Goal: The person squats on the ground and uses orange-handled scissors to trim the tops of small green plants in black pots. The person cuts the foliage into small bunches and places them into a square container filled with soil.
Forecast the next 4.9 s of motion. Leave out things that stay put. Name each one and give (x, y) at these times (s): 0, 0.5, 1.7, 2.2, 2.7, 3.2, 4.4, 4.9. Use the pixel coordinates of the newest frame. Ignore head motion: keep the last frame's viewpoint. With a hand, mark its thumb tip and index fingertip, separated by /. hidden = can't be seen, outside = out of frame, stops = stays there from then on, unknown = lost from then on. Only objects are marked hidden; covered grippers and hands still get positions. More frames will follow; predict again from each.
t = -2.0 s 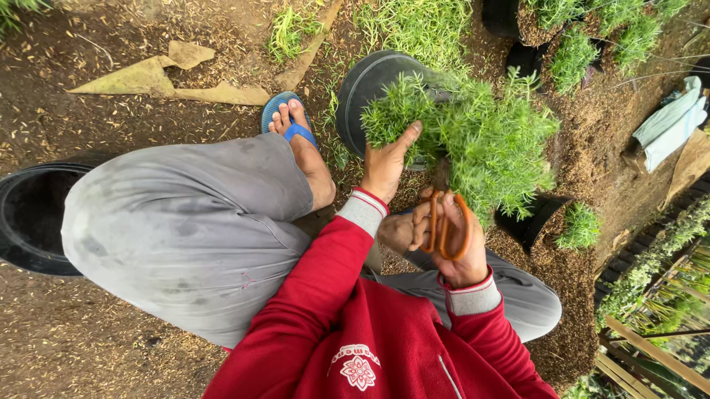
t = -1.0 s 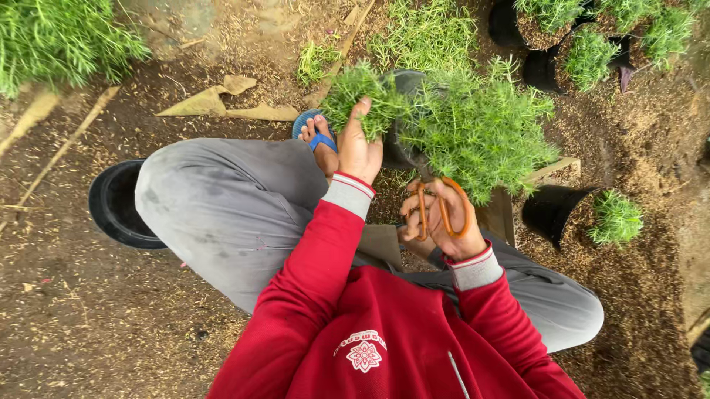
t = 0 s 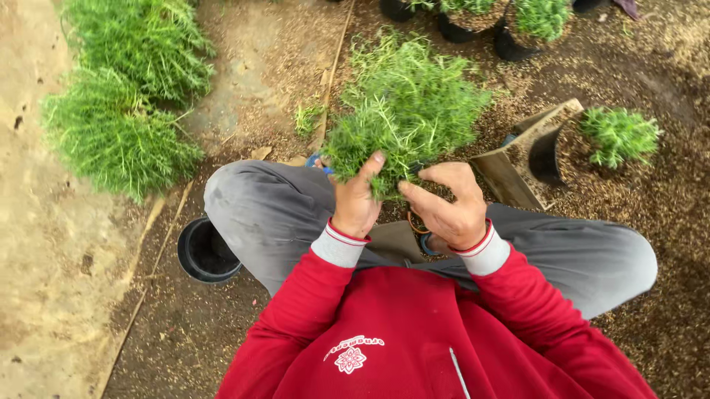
bunch of green plant cuttings: (372, 146) (408, 169) (432, 183) (413, 163) (440, 181) (428, 159) (480, 128) (523, 133)
left hand: (377, 161)/(373, 143) (422, 199)/(395, 140) (449, 206)/(450, 166) (437, 176)/(427, 138) (458, 202)/(453, 160) (441, 177)/(436, 133) (498, 157)/(511, 98) (539, 161)/(550, 75)
right hand: (415, 191)/(413, 183) (461, 176)/(463, 124) (493, 161)/(489, 151) (562, 148)/(566, 138) (495, 180)/(503, 166) (494, 168)/(487, 158) (534, 173)/(547, 163) (552, 192)/(543, 166)

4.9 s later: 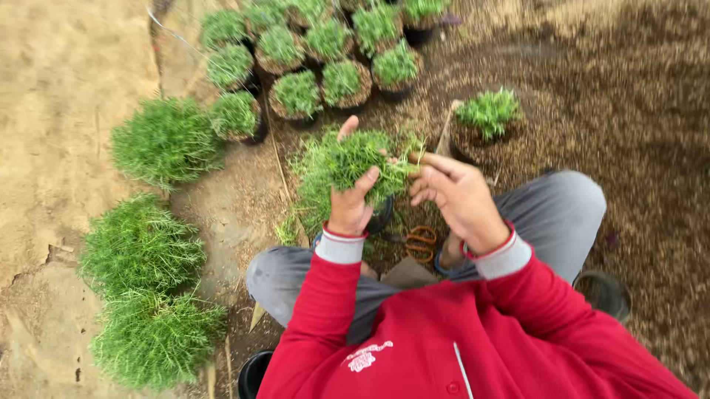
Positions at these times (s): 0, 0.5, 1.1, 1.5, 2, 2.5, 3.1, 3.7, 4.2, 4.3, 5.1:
bunch of green plant cuttings: (364, 162) (373, 158) (375, 161) (374, 157) (410, 174) (439, 180) (465, 160) (456, 142) (456, 150) stops
left hand: (381, 171)/(355, 123) (383, 163)/(360, 123) (392, 160)/(372, 128) (393, 158)/(369, 125) (427, 184)/(411, 142) (456, 193)/(452, 152) (463, 180)/(455, 157) (452, 161)/(446, 138) (437, 164)/(447, 134) (434, 162)/(446, 135) (441, 159)/(440, 143)
right hand: (426, 175)/(413, 163) (435, 161)/(431, 136) (423, 183)/(414, 175) (426, 207)/(415, 194) (446, 199)/(441, 169) (449, 200)/(446, 176) (476, 172)/(477, 164) (470, 151)/(475, 142) (476, 154)/(469, 140) stops

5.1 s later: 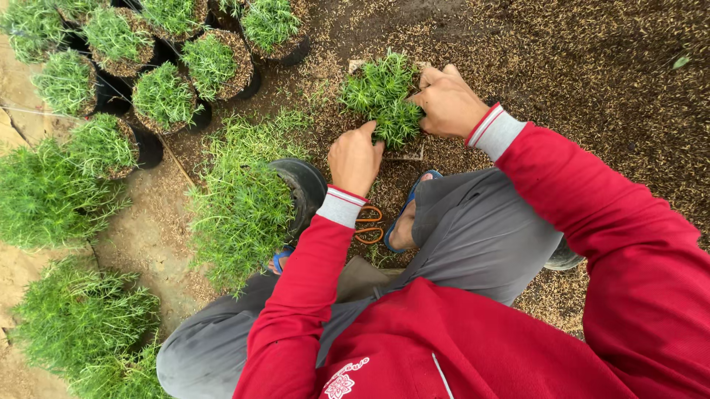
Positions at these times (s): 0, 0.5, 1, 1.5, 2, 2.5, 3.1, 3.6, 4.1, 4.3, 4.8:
bunch of green plant cuttings: (397, 121) (398, 112) (416, 126) stops
left hand: (381, 143)/(373, 122) (379, 140)/(373, 119) (405, 144)/(409, 111) (412, 119)/(433, 87) (467, 136)/(484, 88) (462, 128)/(482, 87) (455, 120)/(455, 98) (404, 170)/(404, 142) (391, 162)/(396, 146) (392, 160)/(393, 146) (389, 150)/(385, 136)
right hand: (425, 123)/(409, 102) (425, 116)/(414, 98) (447, 103)/(433, 81) (448, 142)/(426, 123) (615, 136)/(614, 126) (553, 118)/(550, 107) (474, 131)/(461, 88) (635, 157)/(645, 152) (584, 170)/(588, 165) (507, 173)/(500, 162) (385, 183)/(360, 167)

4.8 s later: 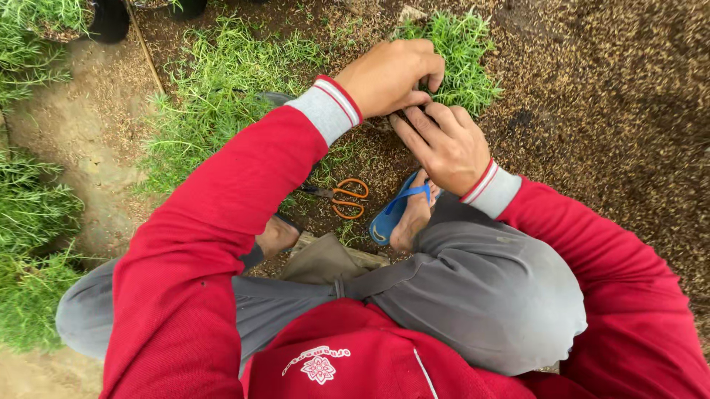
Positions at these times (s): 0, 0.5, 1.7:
left hand: (428, 101)/(431, 82) (421, 99)/(423, 80) (462, 146)/(488, 83)
right hand: (416, 142)/(395, 114) (411, 159)/(402, 122) (529, 87)/(508, 54)

